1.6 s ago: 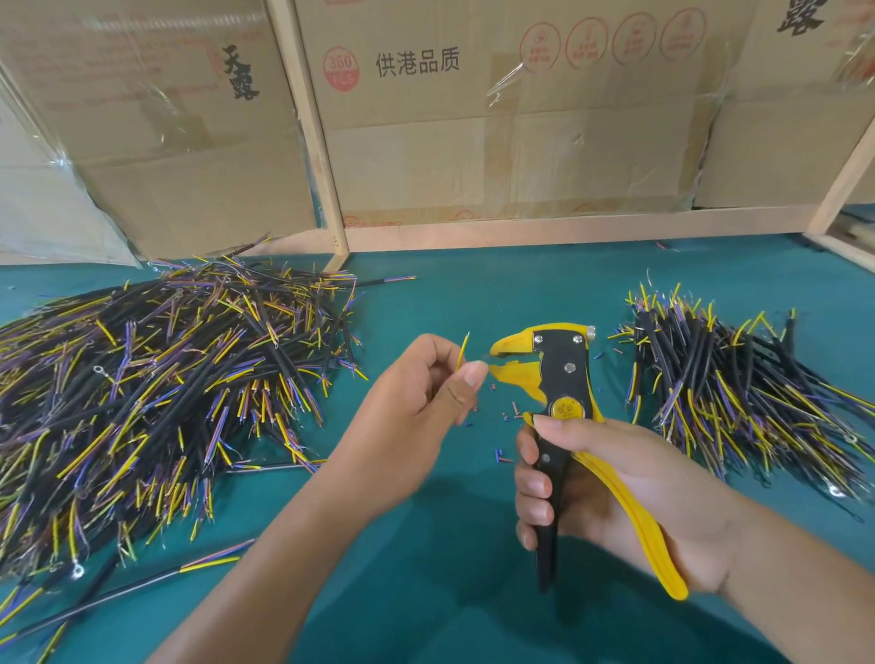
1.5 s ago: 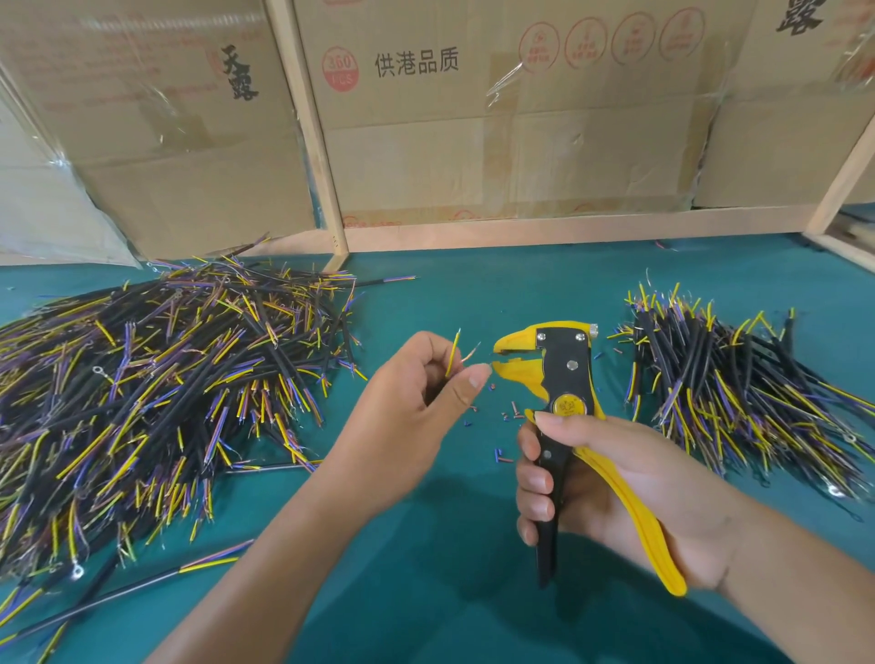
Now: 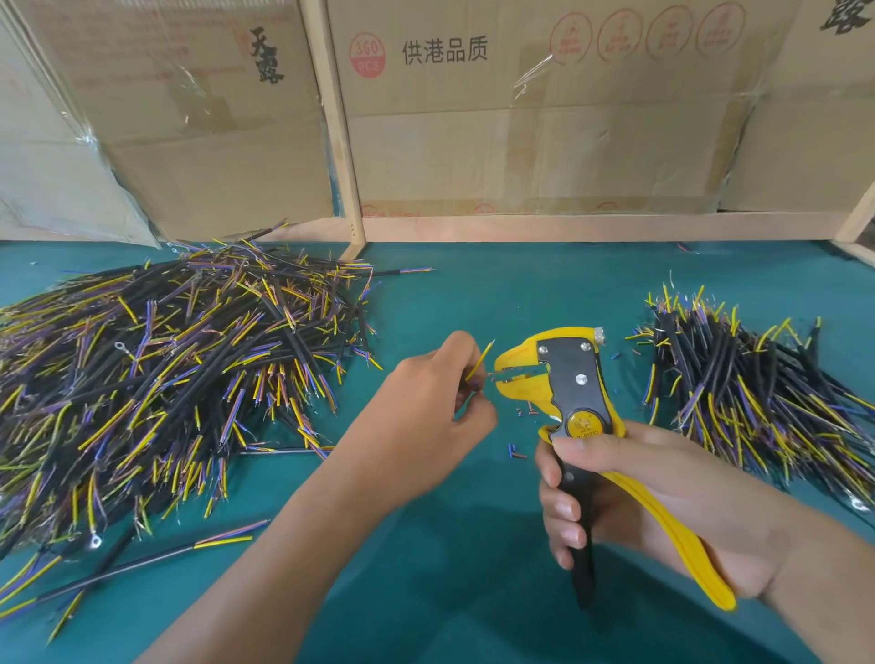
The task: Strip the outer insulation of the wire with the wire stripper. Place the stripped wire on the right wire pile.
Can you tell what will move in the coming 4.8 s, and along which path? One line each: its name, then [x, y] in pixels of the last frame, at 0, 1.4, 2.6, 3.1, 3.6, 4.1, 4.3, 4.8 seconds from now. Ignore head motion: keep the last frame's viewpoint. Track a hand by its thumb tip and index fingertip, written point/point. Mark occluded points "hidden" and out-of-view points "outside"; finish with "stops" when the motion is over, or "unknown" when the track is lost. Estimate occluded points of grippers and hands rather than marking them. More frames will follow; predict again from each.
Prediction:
yellow and black wire stripper: [585, 433] [603, 422] [596, 411] [591, 421] [581, 422] [569, 432] stops
short black wire with coloured cores: [458, 394] [470, 400] [440, 381] [556, 378] hidden hidden hidden hidden
short black wire with coloured cores: [130, 567] [130, 567] [130, 567] [130, 567] [130, 567] [130, 567] [130, 567] [249, 502]
left hand: [481, 397]/[469, 395] [492, 406]/[479, 404] [464, 371]/[474, 375] [611, 313]/[613, 302] [665, 249]/[658, 259] [358, 367]/[359, 385] [265, 466]/[280, 471] [321, 447]/[317, 449]
right hand: [543, 450]/[526, 486] [539, 423]/[595, 483] [553, 413]/[556, 444] [548, 421]/[548, 454] [541, 410]/[511, 439] [534, 442]/[521, 474] stops

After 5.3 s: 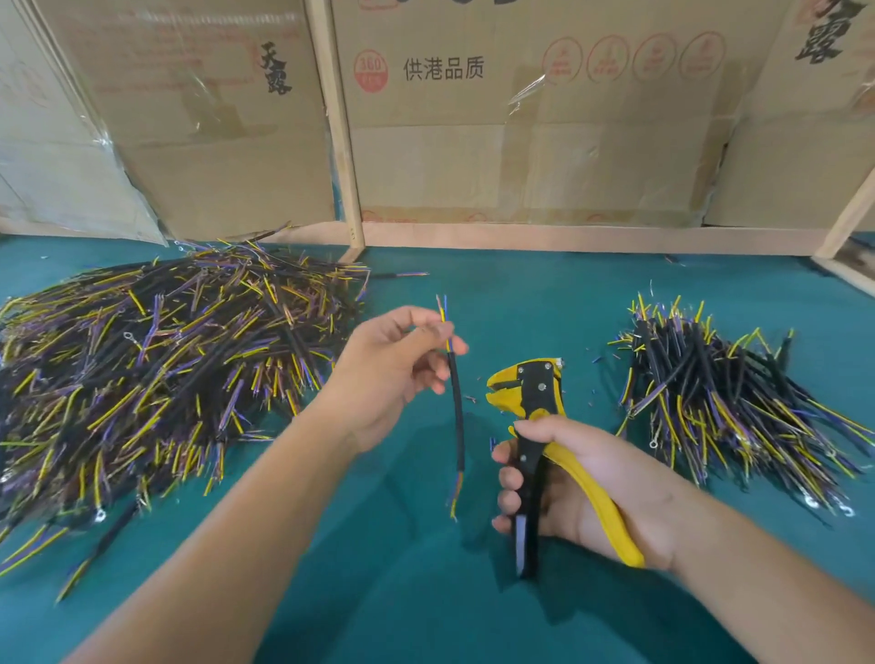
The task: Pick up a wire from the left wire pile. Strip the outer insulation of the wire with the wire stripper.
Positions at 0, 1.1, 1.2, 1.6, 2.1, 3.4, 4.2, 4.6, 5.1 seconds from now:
yellow and black wire stripper: [540, 431] [542, 427] [541, 427] [543, 427] [554, 420] [580, 397] [587, 390] [606, 382] [600, 385]
short black wire with coloured cores: [458, 408] [494, 407] [493, 404] [495, 408] [499, 398] [475, 404] [490, 393] [498, 405] [500, 404]
left hand: [447, 328]/[444, 328] [462, 332]/[462, 336] [464, 334]/[461, 335] [465, 336]/[463, 337] [472, 336]/[459, 324] [518, 409]/[507, 406] [519, 375]/[522, 400] [523, 394]/[522, 415] [532, 396]/[529, 420]
right hand: [502, 434]/[486, 467] [493, 449]/[489, 461] [493, 447]/[489, 459] [493, 444]/[488, 456] [497, 434]/[502, 448] [528, 416]/[518, 428] [534, 389]/[527, 398] [538, 392]/[545, 396] [542, 392]/[535, 393]

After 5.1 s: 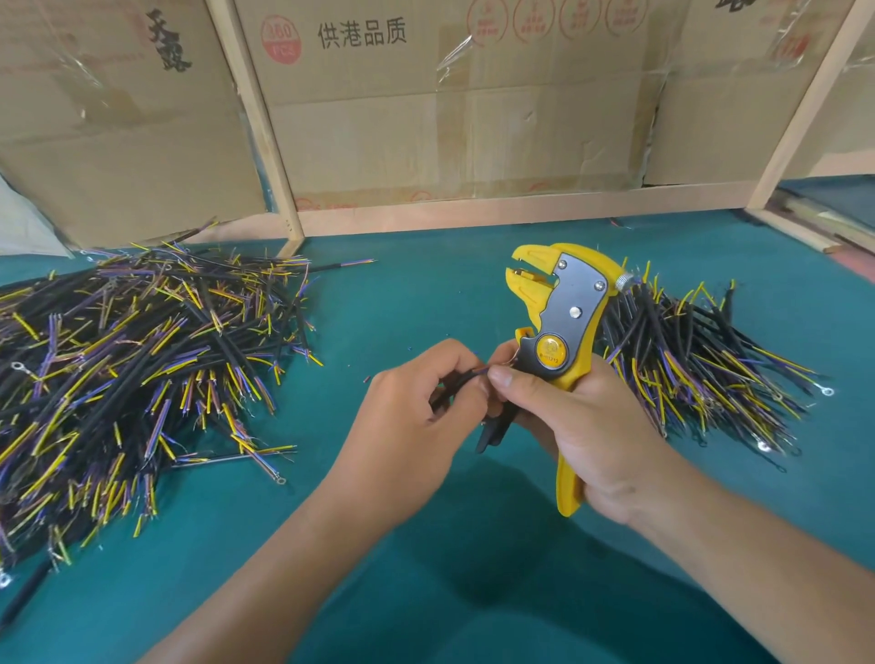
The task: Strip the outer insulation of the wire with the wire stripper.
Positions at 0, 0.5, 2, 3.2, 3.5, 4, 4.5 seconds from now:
yellow and black wire stripper: [551, 360] [561, 354] [549, 362] [552, 358] [550, 362] [520, 390] [524, 402]
short black wire with coloured cores: [437, 397] [434, 398] [430, 394] [431, 390] [427, 394] [387, 368] [381, 366]
left hand: [483, 379]/[483, 406] [486, 367]/[494, 375] [468, 381]/[472, 371] [479, 360]/[475, 379] [462, 360]/[471, 379] [433, 329]/[434, 353] [423, 322]/[424, 346]
right hand: [493, 374]/[485, 376] [505, 369]/[502, 372] [494, 376]/[492, 381] [499, 371]/[497, 382] [494, 377]/[494, 386] [477, 422]/[474, 436] [472, 427]/[466, 452]

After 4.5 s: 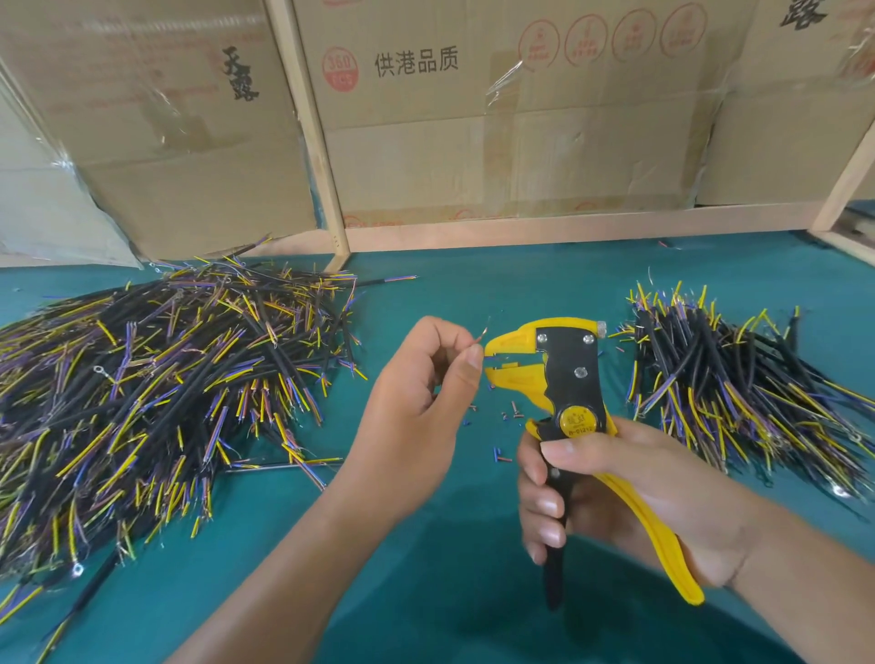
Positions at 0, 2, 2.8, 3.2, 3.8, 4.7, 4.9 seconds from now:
yellow and black wire stripper: [578, 430] [583, 431] [585, 418] [689, 342] [588, 415] [570, 451] [569, 454]
short black wire with coloured cores: [436, 387] [446, 391] [438, 403] [338, 361] [417, 395] [432, 402] [435, 405]
left hand: [479, 345]/[479, 370] [475, 356]/[475, 384] [476, 360]/[445, 398] [363, 318]/[359, 351] [463, 387]/[425, 403] [461, 412]/[463, 375] [469, 418]/[468, 379]
right hand: [523, 453]/[517, 478] [540, 414]/[560, 466] [548, 421]/[572, 478] [634, 312]/[657, 378] [541, 422]/[550, 465] [527, 474]/[503, 495] [523, 476]/[507, 506]

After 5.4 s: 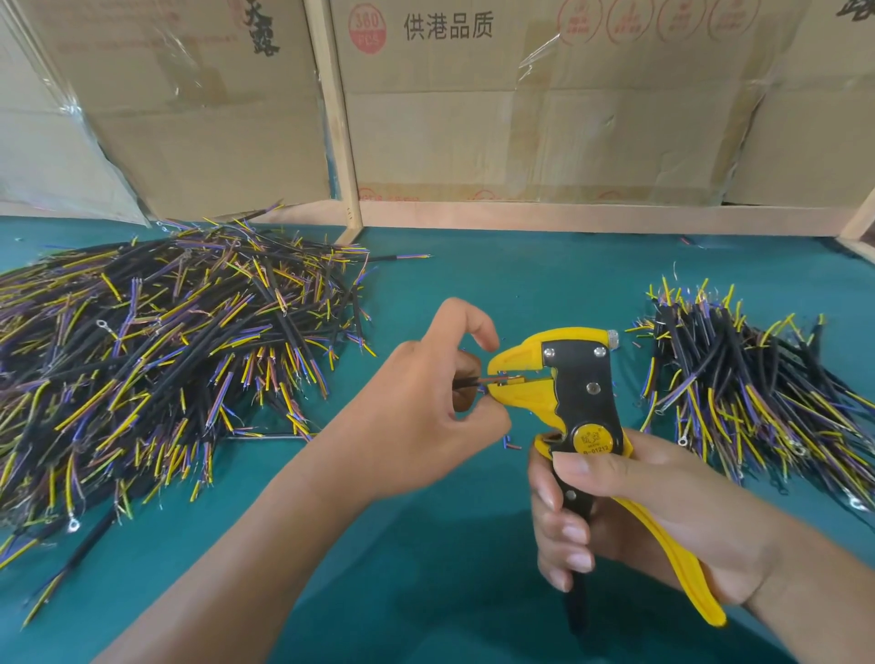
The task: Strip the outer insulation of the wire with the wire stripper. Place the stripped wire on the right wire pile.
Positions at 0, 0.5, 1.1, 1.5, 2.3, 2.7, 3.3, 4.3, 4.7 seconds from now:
yellow and black wire stripper: [592, 448] [597, 447] [594, 430] [590, 427] [585, 410] [589, 411] [585, 414] [579, 423] [577, 420]
short black wire with coloured cores: [454, 383] [455, 383] [453, 382] [433, 391] [422, 374] [427, 368] [438, 366] [642, 293] [668, 275]
left hand: [493, 404]/[491, 355] [491, 399]/[490, 353] [483, 399]/[485, 359] [502, 429]/[467, 394] [434, 372]/[435, 362] [464, 362]/[459, 368] [476, 346]/[486, 350] [699, 199]/[711, 255] [678, 173]/[732, 188]
right hand: [537, 459]/[530, 499] [540, 467]/[558, 510] [542, 431]/[580, 492] [543, 450]/[584, 496] [538, 411]/[530, 447] [554, 407]/[546, 446] [541, 416]/[539, 452] [549, 398]/[522, 456] [547, 411]/[531, 460]

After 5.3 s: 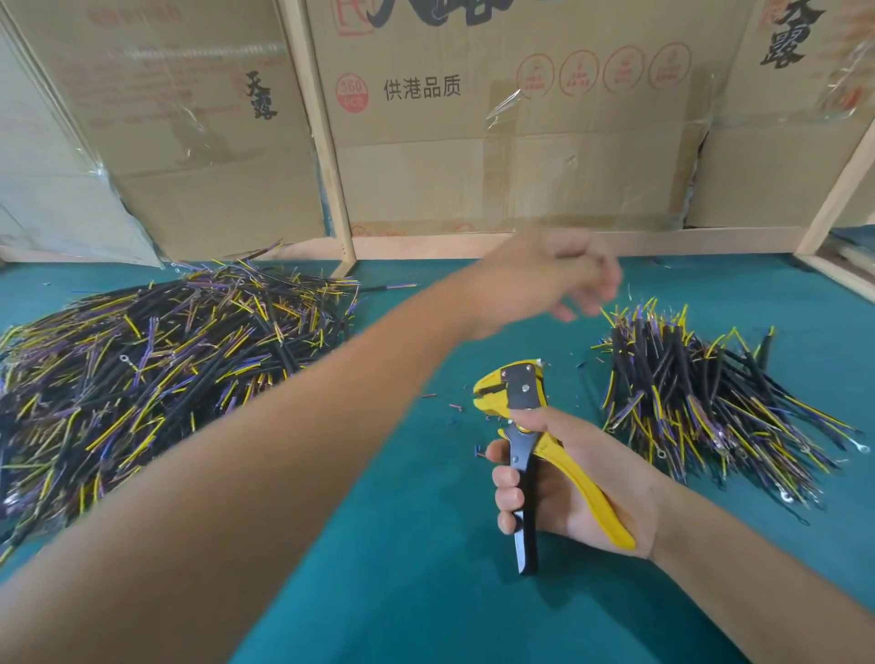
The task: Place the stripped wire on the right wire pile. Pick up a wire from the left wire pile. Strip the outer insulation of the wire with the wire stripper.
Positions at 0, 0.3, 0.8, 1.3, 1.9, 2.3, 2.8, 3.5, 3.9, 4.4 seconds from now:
short black wire with coloured cores: hidden hidden hidden [293, 442] [330, 381] [419, 401] [429, 389] [435, 377] stops
left hand: [591, 287]/[608, 295] [273, 441]/[292, 420] [307, 460]/[313, 451] [295, 447]/[299, 445] [369, 327]/[362, 337] [430, 322]/[438, 334] [436, 335]/[447, 350] [456, 345]/[457, 350] [458, 346]/[456, 349] [454, 338]/[467, 359]

